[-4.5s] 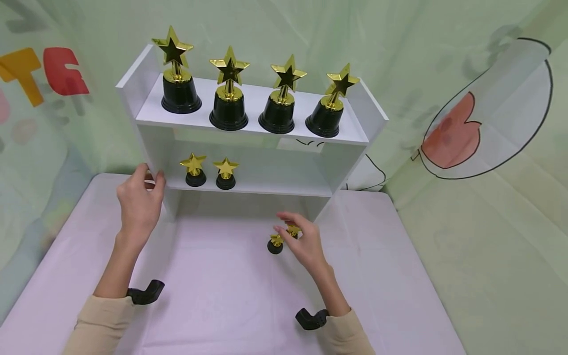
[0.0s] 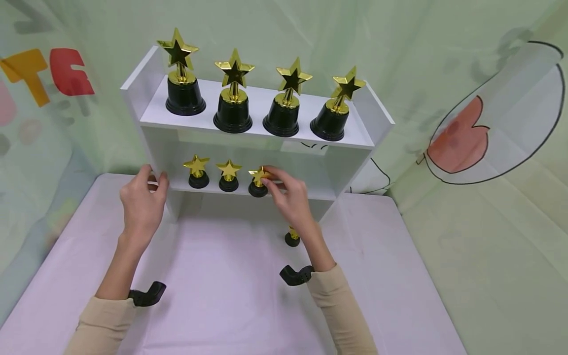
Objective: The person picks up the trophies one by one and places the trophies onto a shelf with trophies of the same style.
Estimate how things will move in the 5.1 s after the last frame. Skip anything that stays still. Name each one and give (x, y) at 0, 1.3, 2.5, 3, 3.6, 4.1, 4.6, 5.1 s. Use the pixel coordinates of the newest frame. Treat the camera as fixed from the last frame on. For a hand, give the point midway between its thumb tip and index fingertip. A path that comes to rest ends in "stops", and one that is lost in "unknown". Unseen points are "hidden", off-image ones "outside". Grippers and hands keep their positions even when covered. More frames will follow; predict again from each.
small gold star trophy with black base: (293, 236) (293, 236) (293, 236) (294, 235) (294, 236) (293, 240) (292, 239) (288, 215)
right hand: (275, 175) (291, 180) (311, 223) (309, 229) (309, 230) (309, 234) (308, 234) (302, 210)

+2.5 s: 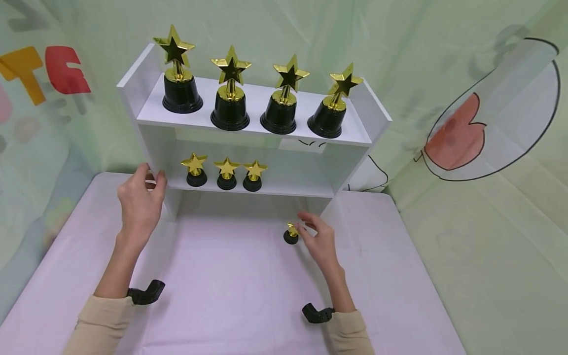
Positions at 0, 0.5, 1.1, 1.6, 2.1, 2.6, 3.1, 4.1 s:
small gold star trophy with black base: (292, 233) (292, 233) (292, 233) (292, 238) (290, 237) (286, 213) (285, 189) (280, 176)
right hand: (310, 221) (307, 227) (307, 228) (307, 232) (306, 232) (300, 207) (299, 182) (294, 167)

